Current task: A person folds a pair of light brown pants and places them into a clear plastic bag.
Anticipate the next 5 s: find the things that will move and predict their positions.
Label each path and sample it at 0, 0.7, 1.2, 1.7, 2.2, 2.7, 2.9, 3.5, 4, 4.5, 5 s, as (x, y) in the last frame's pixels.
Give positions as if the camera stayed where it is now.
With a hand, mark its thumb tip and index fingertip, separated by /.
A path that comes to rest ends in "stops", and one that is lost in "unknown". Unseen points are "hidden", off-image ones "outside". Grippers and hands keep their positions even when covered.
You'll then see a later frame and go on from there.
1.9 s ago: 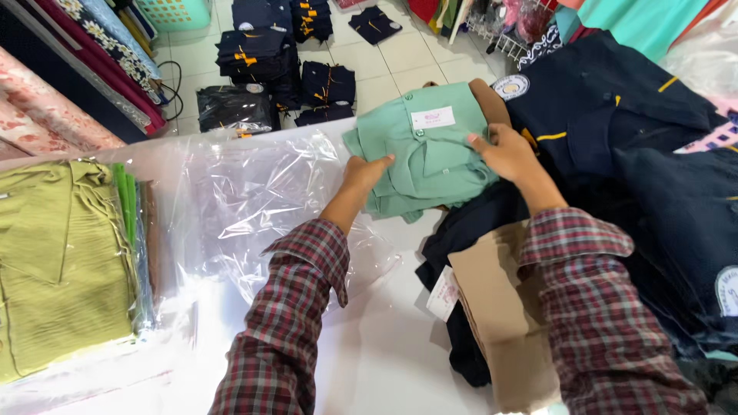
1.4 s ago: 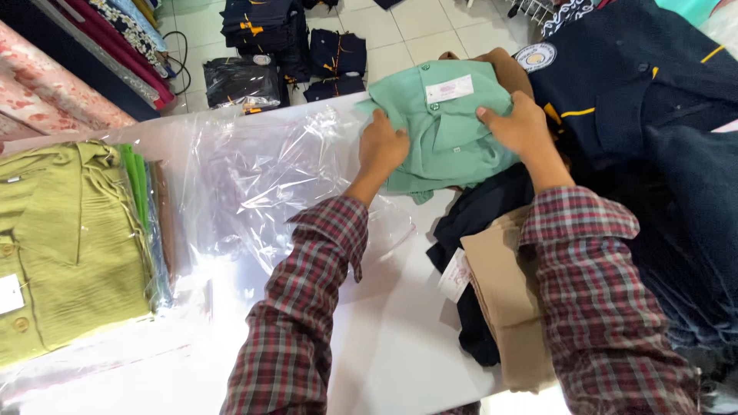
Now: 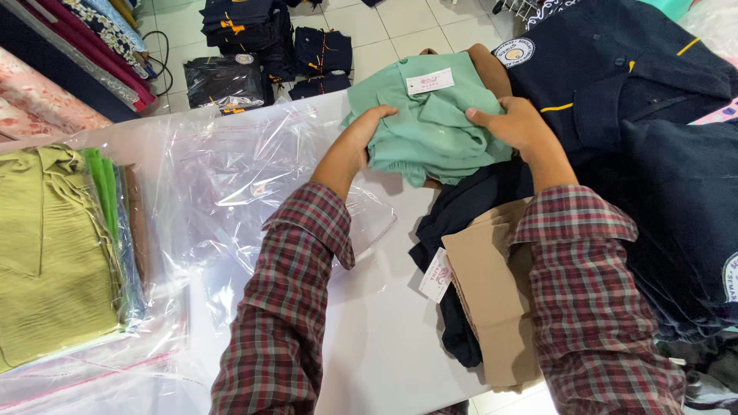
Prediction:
mint green shirt: (429, 121) (438, 112) (436, 108) (432, 118) (425, 125) (411, 141) (398, 162) (366, 228) (359, 258) (368, 287) (359, 317)
left hand: (407, 109)/(396, 127) (404, 101)/(409, 115) (396, 107)/(403, 123) (396, 120)/(384, 139) (404, 130)/(362, 114) (392, 162)/(362, 109) (372, 187)/(338, 130) (369, 272)/(357, 249) (384, 349)/(361, 279) (314, 399)/(325, 333) (338, 346)/(349, 246)
right hand: (465, 115)/(484, 117) (488, 147)/(416, 162) (546, 110)/(489, 121) (515, 61)/(467, 93) (441, 110)/(459, 87) (436, 134)/(433, 104) (422, 162)/(440, 105) (311, 255)/(375, 181) (338, 261)/(372, 197) (350, 272)/(349, 220) (383, 308)/(337, 281)

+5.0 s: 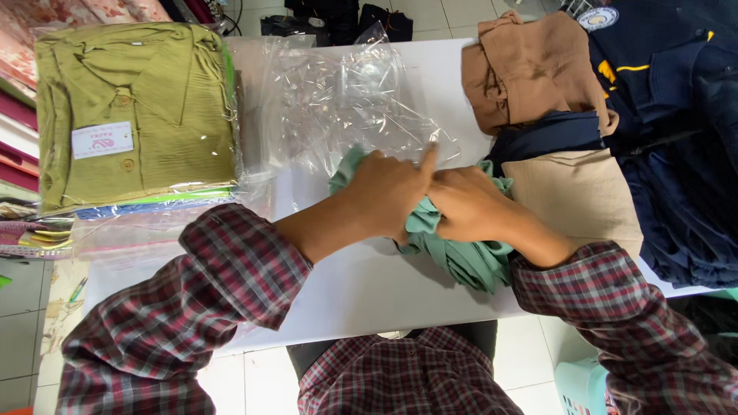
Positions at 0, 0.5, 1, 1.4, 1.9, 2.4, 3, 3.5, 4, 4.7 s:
mint green shirt: (429, 217) (428, 210) (423, 189) (447, 186) (433, 189) (485, 226) (459, 245) (400, 236) (387, 230) (407, 217)
left hand: (404, 241)/(434, 149) (407, 230)/(386, 212) (386, 212)/(387, 206) (405, 222)/(407, 202) (428, 223)/(426, 209) (378, 213)/(372, 176) (351, 164)/(345, 165) (339, 168)/(344, 159) (330, 172)/(338, 162) (342, 181)/(359, 175)
right hand: (451, 212)/(414, 184) (428, 215)/(419, 174) (435, 228)/(459, 145) (462, 214)/(440, 207) (418, 189)/(434, 179) (459, 230)/(483, 200) (443, 282)/(434, 239) (411, 266)/(388, 228) (401, 256)/(383, 226) (392, 221)/(395, 181)

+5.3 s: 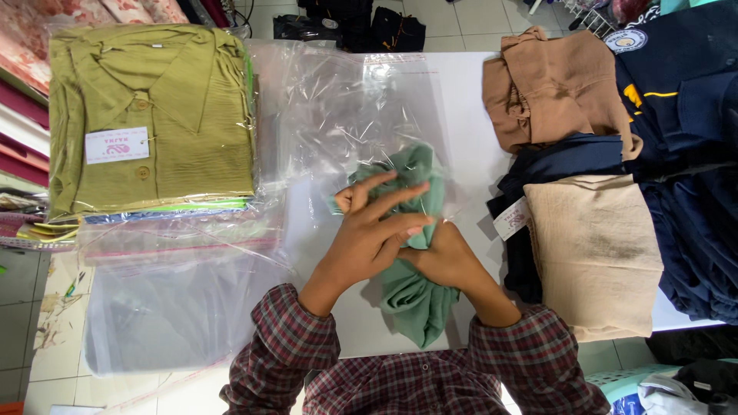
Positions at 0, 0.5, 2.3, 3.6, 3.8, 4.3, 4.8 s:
mint green shirt: (413, 240) (408, 232) (415, 198) (422, 188) (420, 192) (424, 192) (426, 206)
clear plastic bag: (378, 150) (394, 151) (433, 182) (446, 205) (447, 207) (442, 209) (445, 217)
left hand: (416, 227)/(435, 225) (403, 230)/(377, 182) (431, 284)/(423, 270) (390, 286)/(406, 270) (388, 282)/(379, 260) (392, 298)/(388, 273) (413, 294)/(405, 283)
right hand: (399, 254)/(395, 234) (396, 239)/(402, 214) (410, 216)/(425, 189) (422, 210)/(435, 167) (429, 214)/(435, 168) (413, 218)/(454, 161) (466, 221)/(463, 194)

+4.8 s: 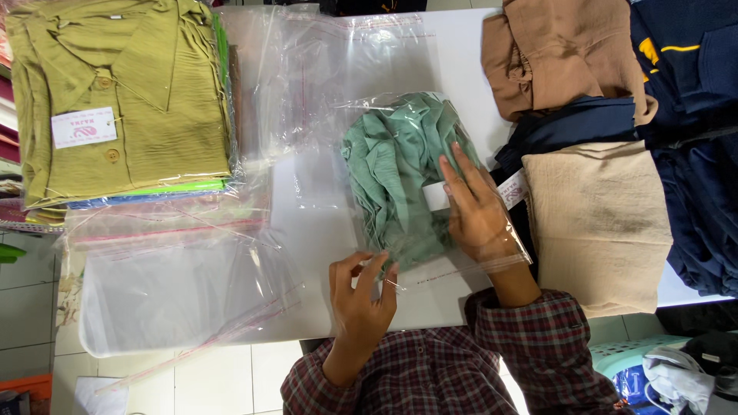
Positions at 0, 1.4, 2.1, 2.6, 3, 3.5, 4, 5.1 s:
mint green shirt: (406, 179) (410, 173) (405, 176) (404, 178) (411, 181) (408, 182) (408, 191) (410, 197)
left hand: (394, 271)/(386, 260) (406, 273)/(417, 267) (426, 274)/(433, 278) (444, 272)/(434, 258) (379, 275)/(376, 261) (384, 285)/(381, 280) (414, 298)/(401, 304) (479, 291)/(477, 290)
right hand: (449, 193)/(444, 164) (394, 234)/(387, 200) (433, 236)/(444, 193) (453, 247)/(491, 215) (409, 272)/(398, 256) (408, 257)/(416, 234) (427, 265)/(426, 244) (460, 232)/(426, 203)

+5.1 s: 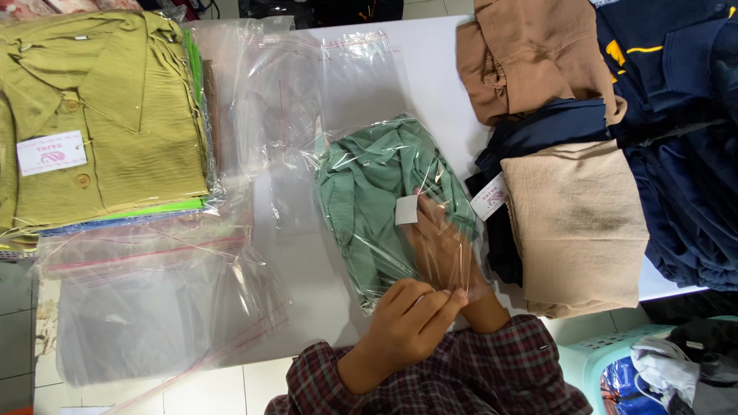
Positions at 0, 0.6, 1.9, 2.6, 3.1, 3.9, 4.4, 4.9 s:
left hand: (463, 299)/(461, 298) (461, 298)/(457, 301) (464, 302)/(459, 304) (462, 303)/(455, 307) (422, 301)/(420, 296) (425, 301)/(421, 306) (382, 300)/(379, 299) (381, 302)/(382, 302)
right hand: (444, 237)/(408, 211) (420, 238)/(417, 214) (404, 196)/(396, 162) (392, 171)/(375, 163) (403, 251)/(393, 224) (346, 220)/(332, 195) (352, 241)/(337, 218) (326, 220)/(316, 195)

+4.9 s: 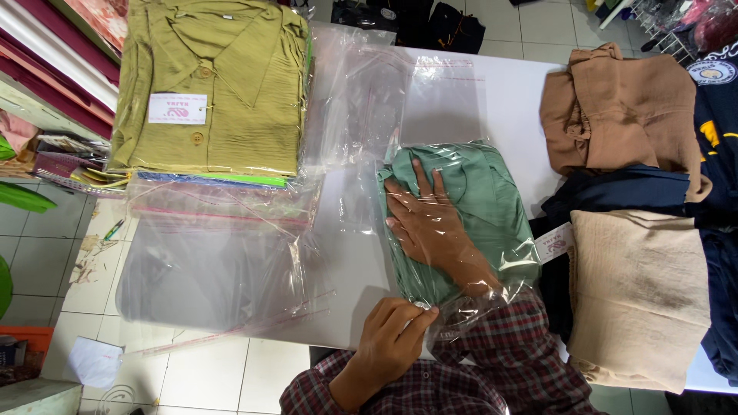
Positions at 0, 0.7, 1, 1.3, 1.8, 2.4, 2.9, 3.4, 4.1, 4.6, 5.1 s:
mint green shirt: (459, 221) (460, 223) (461, 238) (461, 245) (460, 240) (459, 238) (455, 233) (451, 234) (452, 234) (455, 232) (446, 230)
clear plastic bag: (459, 236) (460, 239) (461, 252) (465, 262) (461, 253) (459, 249) (457, 245) (453, 249) (454, 249) (458, 245) (446, 244)
left hand: (432, 315)/(433, 315) (435, 326)/(432, 321) (439, 344)/(433, 338) (455, 386)/(438, 350) (388, 214)/(373, 200) (408, 177)/(401, 170) (404, 174)/(391, 162) (398, 171)/(383, 163) (395, 265)/(387, 239) (398, 282)/(421, 273) (374, 274)/(401, 263)
right hand: (390, 224)/(385, 199) (395, 221)/(390, 189) (408, 240)/(398, 209) (424, 242)/(443, 202) (409, 242)/(401, 209) (411, 241)/(411, 202) (429, 211)/(434, 173) (453, 246)/(464, 206) (582, 298)/(559, 272) (532, 263)/(539, 230) (517, 270)/(514, 245)

